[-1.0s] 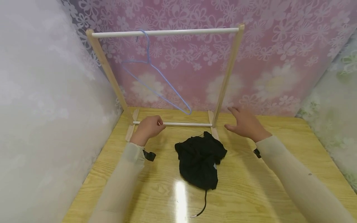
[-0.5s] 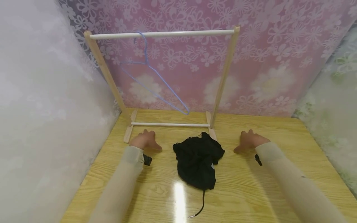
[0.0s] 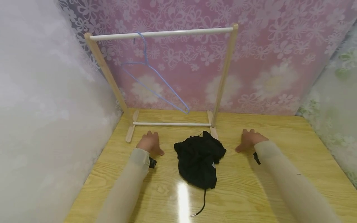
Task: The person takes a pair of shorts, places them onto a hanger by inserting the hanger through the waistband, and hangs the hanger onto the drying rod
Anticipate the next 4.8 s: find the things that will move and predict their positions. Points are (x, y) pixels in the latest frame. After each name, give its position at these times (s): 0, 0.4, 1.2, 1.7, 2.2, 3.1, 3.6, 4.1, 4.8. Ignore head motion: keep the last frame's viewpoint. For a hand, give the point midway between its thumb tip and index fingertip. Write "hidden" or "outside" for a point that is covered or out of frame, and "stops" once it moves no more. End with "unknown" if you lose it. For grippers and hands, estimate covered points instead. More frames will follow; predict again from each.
black shorts: (199, 159) (199, 159) (199, 159) (199, 159) (199, 159) (197, 176) (203, 171) (203, 164) (207, 173)
left hand: (164, 144) (165, 143) (164, 146) (164, 146) (164, 145) (171, 148) (199, 153) (180, 132) (187, 158)
right hand: (243, 141) (243, 140) (244, 145) (243, 146) (242, 144) (206, 162) (211, 155) unknown

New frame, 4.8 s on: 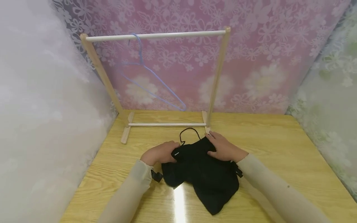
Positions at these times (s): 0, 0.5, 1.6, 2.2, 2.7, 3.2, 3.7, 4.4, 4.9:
black shorts: (202, 172) (206, 183) (202, 193) (187, 185) (187, 185) (187, 183) (184, 180) (186, 175) (187, 173)
left hand: (183, 156) (197, 166) (167, 178) (180, 146) (195, 143) (198, 142) (182, 131) (173, 126) (171, 129)
right hand: (210, 143) (196, 161) (242, 210) (222, 146) (210, 137) (207, 128) (207, 134) (222, 120) (223, 118)

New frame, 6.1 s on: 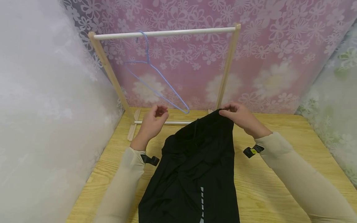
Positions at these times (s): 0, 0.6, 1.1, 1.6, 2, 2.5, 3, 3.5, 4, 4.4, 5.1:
light blue wire hanger: (155, 79) (155, 79) (154, 79) (150, 73) (139, 66) (135, 72) (175, 103) (183, 116) (173, 116) (177, 115) (192, 118)
left hand: (172, 112) (176, 98) (181, 101) (174, 103) (162, 103) (142, 113) (147, 122) (148, 125) (141, 126) (144, 126) (155, 128)
right hand: (223, 112) (223, 114) (222, 116) (223, 118) (223, 118) (222, 118) (225, 118) (229, 115) (231, 116) (230, 114) (226, 120)

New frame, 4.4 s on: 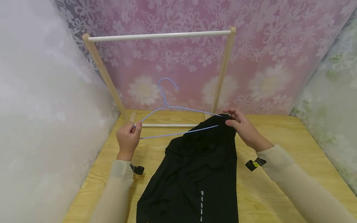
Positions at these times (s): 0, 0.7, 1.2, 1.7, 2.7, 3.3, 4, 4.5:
black shorts: (195, 175) (195, 174) (202, 175) (203, 174) (207, 173) (207, 169) (206, 167) (206, 166)
light blue wire hanger: (174, 118) (189, 121) (196, 123) (204, 127) (210, 120) (216, 112) (218, 106) (218, 106)
left hand: (140, 129) (151, 130) (158, 132) (166, 135) unknown
right hand: (227, 116) (223, 122) (219, 122) (213, 126) (220, 119) (225, 110) (228, 105) (228, 105)

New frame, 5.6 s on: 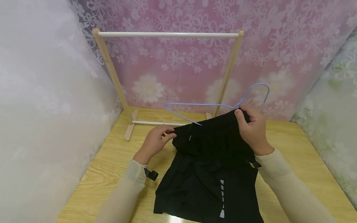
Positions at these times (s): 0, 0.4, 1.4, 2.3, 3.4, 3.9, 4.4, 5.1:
black shorts: (211, 167) (214, 168) (213, 169) (211, 172) (202, 170) (202, 171) (204, 166) (203, 167)
light blue wire hanger: (228, 111) (231, 116) (225, 119) (215, 124) (205, 129) (204, 129) (212, 123) (211, 124)
left hand: (179, 133) (171, 130) (170, 119) (178, 124) (195, 127) (196, 125) (175, 124) (178, 129)
right hand: (239, 110) (241, 115) (233, 120) (223, 122) (208, 128) (209, 128) (218, 121) (216, 123)

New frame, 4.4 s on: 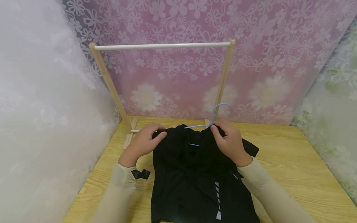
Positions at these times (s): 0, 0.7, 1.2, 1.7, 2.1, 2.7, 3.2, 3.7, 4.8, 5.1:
black shorts: (202, 173) (201, 175) (198, 177) (196, 178) (196, 179) (195, 181) (189, 179) (189, 175) (186, 138) (183, 141)
light blue wire hanger: (208, 129) (208, 130) (202, 133) (199, 135) (198, 137) (200, 143) (200, 148) (200, 141) (208, 120) (201, 122)
left hand: (171, 131) (175, 136) (185, 136) (195, 137) (197, 140) (197, 143) (197, 145) (197, 138) (207, 156) (206, 151)
right hand: (214, 127) (213, 129) (206, 133) (202, 136) (201, 139) (205, 146) (207, 157) (207, 153) (210, 132) (204, 132)

